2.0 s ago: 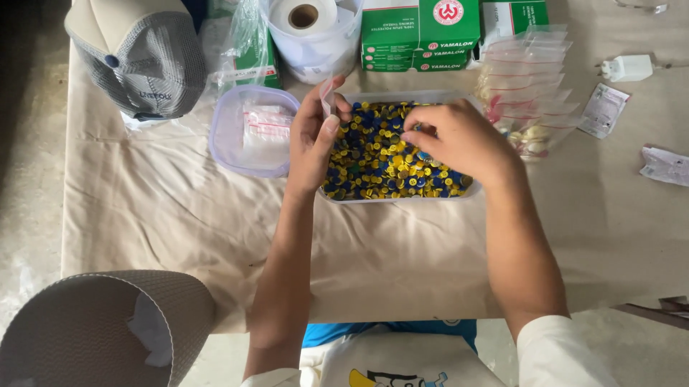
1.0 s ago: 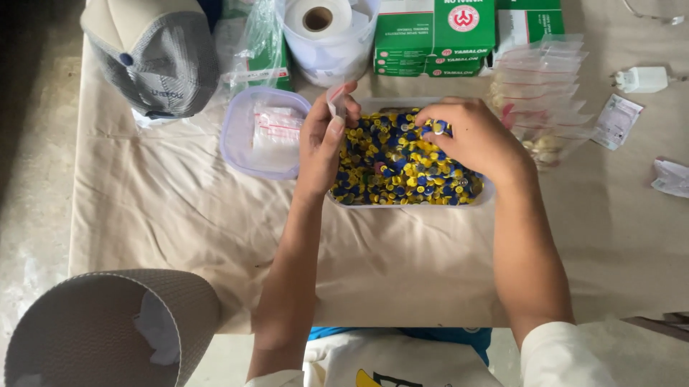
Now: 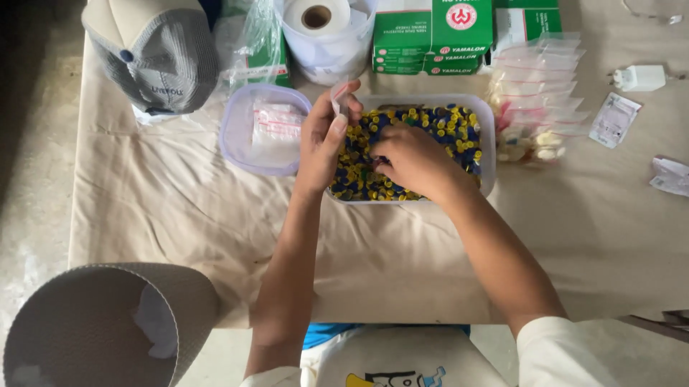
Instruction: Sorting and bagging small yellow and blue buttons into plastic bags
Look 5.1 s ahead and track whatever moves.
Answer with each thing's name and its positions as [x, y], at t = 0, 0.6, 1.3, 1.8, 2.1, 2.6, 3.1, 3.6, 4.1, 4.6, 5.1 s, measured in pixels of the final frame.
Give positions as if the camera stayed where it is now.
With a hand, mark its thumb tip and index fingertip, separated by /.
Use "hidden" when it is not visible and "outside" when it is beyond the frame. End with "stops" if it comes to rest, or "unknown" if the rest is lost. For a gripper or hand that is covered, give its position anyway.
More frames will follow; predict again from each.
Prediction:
small clear zip bag: [339, 99] [342, 99] [345, 100] [353, 109] [383, 131] [381, 140] [386, 148] [386, 149] [391, 140] [390, 131] [366, 82]
green button: hidden hidden hidden hidden [402, 114] [403, 124] [411, 119] [391, 143] [392, 140] [393, 137] [372, 92]
pink button: hidden hidden hidden hidden hidden hidden hidden hidden hidden [378, 142] [365, 104]
left hand: [342, 115]/[351, 81] [346, 116]/[356, 82] [348, 116]/[357, 82] [362, 126]/[366, 90] [400, 152]/[393, 114] [400, 146]/[404, 113] [389, 140]/[386, 139] [397, 145]/[382, 147] [404, 153]/[394, 140] [399, 158]/[388, 151] [394, 100]/[396, 94]
right hand: [377, 164]/[373, 152] [383, 153]/[383, 153] [369, 172]/[364, 172] [381, 139]/[372, 142] [413, 107]/[414, 110] [419, 113]/[407, 114] [428, 112]/[419, 110] [404, 134]/[393, 136] [400, 132]/[391, 120] [417, 122]/[410, 116] [409, 165]/[401, 129]

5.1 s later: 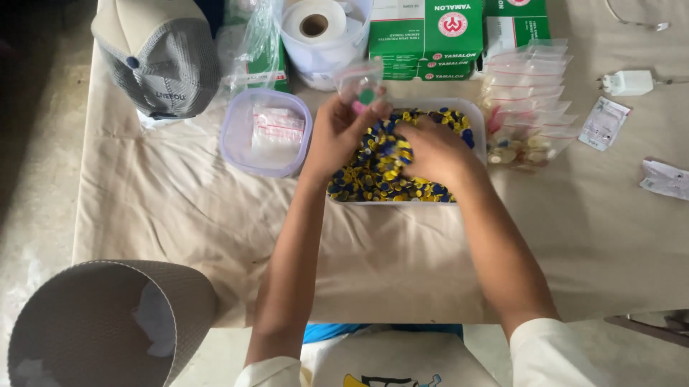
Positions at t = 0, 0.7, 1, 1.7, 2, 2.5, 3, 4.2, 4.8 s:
small clear zip bag: [361, 86] [341, 95] [347, 97] [330, 91] [330, 90] [327, 88] [309, 92] stops
green button: [366, 96] [357, 109] [360, 110] [346, 103] [347, 103] [344, 103] [329, 102] stops
pink button: [360, 108] [346, 117] [349, 119] [336, 114] [339, 114] [337, 114] [323, 114] stops
left hand: [387, 103]/[389, 98] [374, 110]/[362, 108] [376, 108]/[366, 104] [362, 97]/[353, 95] [365, 97]/[356, 95] [361, 97]/[354, 92] [346, 96]/[338, 89] stops
right hand: [405, 167]/[396, 133] [421, 130]/[413, 122] [431, 128]/[410, 124] [407, 152]/[391, 143] [430, 121]/[410, 109] [415, 143]/[401, 125] [345, 173]/[349, 149] [329, 153]/[345, 151] [428, 134]/[416, 119]

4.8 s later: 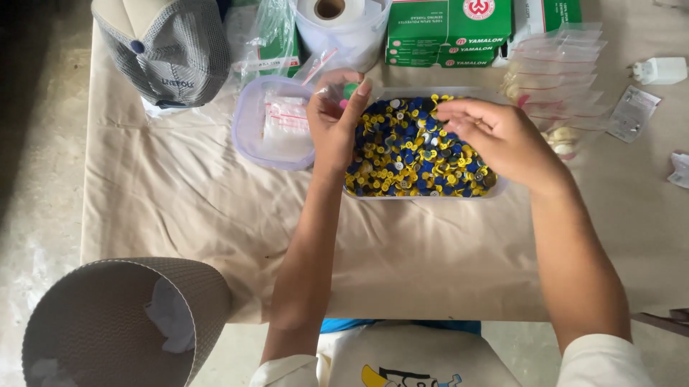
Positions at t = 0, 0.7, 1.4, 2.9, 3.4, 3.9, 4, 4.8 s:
small clear zip bag: [328, 80] [358, 80] [393, 101] [395, 95] [410, 109] [416, 117] [415, 115] [382, 119]
green button: [350, 90] [372, 97] [398, 115] hidden hidden hidden hidden hidden
pink button: [344, 104] [363, 108] [385, 123] hidden hidden hidden hidden hidden
left hand: [366, 85]/[358, 80] [391, 95]/[386, 81] [418, 121]/[400, 119] [404, 95]/[399, 70] [422, 126]/[411, 90] [431, 141]/[419, 96] [432, 139]/[417, 94] [405, 112]/[378, 128]
right hand: [452, 125]/[438, 109] [429, 127]/[423, 117] [428, 139]/[428, 132] [421, 129]/[409, 114] [434, 116]/[434, 114] [435, 109]/[430, 99] [443, 101]/[442, 89] [421, 145]/[405, 126]

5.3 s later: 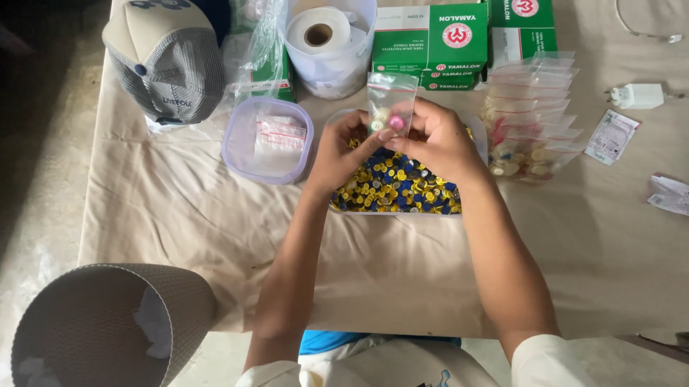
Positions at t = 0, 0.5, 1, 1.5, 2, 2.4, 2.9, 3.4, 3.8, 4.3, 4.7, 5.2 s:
small clear zip bag: [391, 104] [387, 103] [342, 93] [349, 95] [353, 97] [361, 99] [360, 100] [373, 105] [393, 125] [401, 131] [406, 133] [401, 128]
pink button: [396, 123] [395, 121] [358, 103] [362, 105] [366, 108] [372, 111] [371, 111] [379, 117] [396, 131] [406, 141] stops
pearly white button: hidden hidden hidden hidden hidden hidden hidden hidden [457, 119] [445, 114] [435, 110] [409, 130]
left hand: [386, 132]/[379, 133] [380, 125]/[374, 123] [339, 107]/[341, 110] [347, 106]/[345, 114] [352, 109]/[348, 117] [359, 114]/[354, 120] [360, 112]/[355, 118] [367, 113]/[366, 110] [384, 132]/[386, 126] [393, 139]/[395, 134] stops
right hand: [386, 144]/[385, 115] [386, 138]/[389, 127] [358, 196]/[356, 179] [402, 163]/[387, 157] [377, 173]/[368, 176] [358, 181]/[355, 182] [361, 186]/[374, 191] [368, 169]/[367, 176] [437, 114]/[435, 111] [427, 124]/[424, 120] [443, 111]/[424, 95] [421, 118]/[404, 95]

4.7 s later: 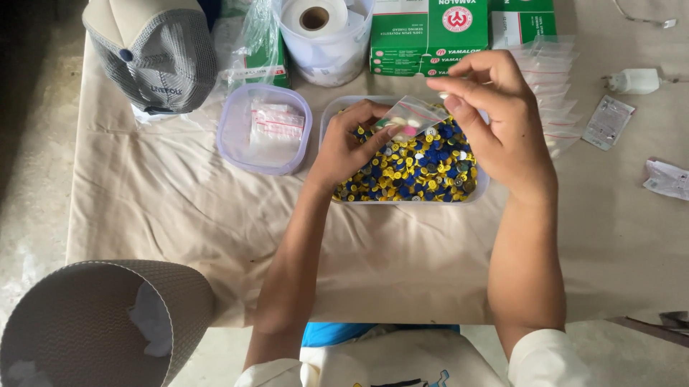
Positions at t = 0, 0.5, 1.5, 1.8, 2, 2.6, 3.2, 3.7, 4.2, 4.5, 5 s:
small clear zip bag: [410, 119] [405, 115] [350, 95] [352, 93] [351, 94] [344, 96] [342, 94] [346, 99] [369, 117] [391, 121] [394, 128]
pink button: hidden hidden [351, 172] hidden hidden hidden hidden hidden [460, 91] [434, 97] [414, 109]
pearly white button: [444, 95] [413, 117] hidden hidden hidden hidden hidden hidden hidden hidden hidden
cream button: hidden hidden hidden hidden hidden hidden hidden hidden [449, 89] [423, 96] hidden
left hand: [397, 129]/[400, 121] [396, 126]/[398, 119] [368, 98]/[361, 101] [371, 100]/[363, 101] [370, 101]/[363, 102] [362, 97]/[355, 100] [358, 95]/[357, 88] [357, 95]/[362, 111] [355, 97]/[385, 89] [397, 132]/[402, 111] [400, 147]/[404, 114]
right hand: [452, 95]/[432, 78] [428, 103]/[410, 79] [369, 160]/[372, 161] [356, 172]/[354, 172] [367, 156]/[365, 158] [385, 141]/[383, 139] [358, 164]/[359, 173] [367, 164]/[369, 171] [458, 88]/[455, 81] [437, 86]/[429, 87] [426, 98]/[412, 98]

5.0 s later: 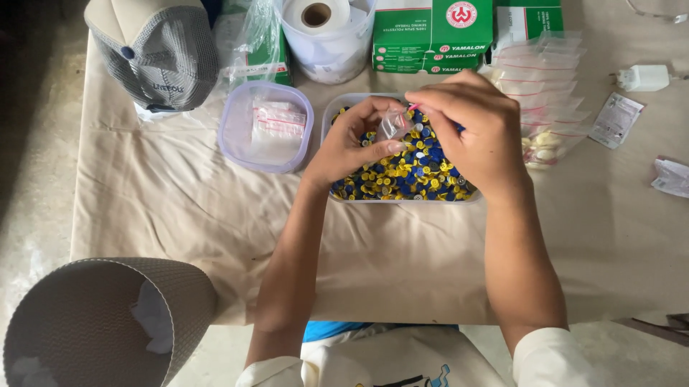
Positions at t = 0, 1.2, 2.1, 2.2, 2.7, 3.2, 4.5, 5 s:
small clear zip bag: [394, 126] [383, 93] [366, 100] [366, 98] [369, 99] [363, 96] [400, 119] [353, 97]
pink button: [413, 106] [375, 98] [363, 100] [363, 101] [365, 102] [359, 107] hidden hidden
left hand: [400, 146]/[404, 112] [389, 117]/[380, 103] [376, 104]/[366, 101] [382, 103]/[373, 97] [382, 108]/[375, 97] [373, 116]/[372, 100] [392, 132]/[407, 119] [333, 66]/[368, 60]
right hand: [426, 96]/[411, 95] [385, 125]/[382, 121] [455, 113]/[445, 111] [462, 107]/[454, 105] [452, 115]/[437, 109] [448, 118]/[437, 111] [422, 90]/[432, 97] [388, 123]/[392, 96]

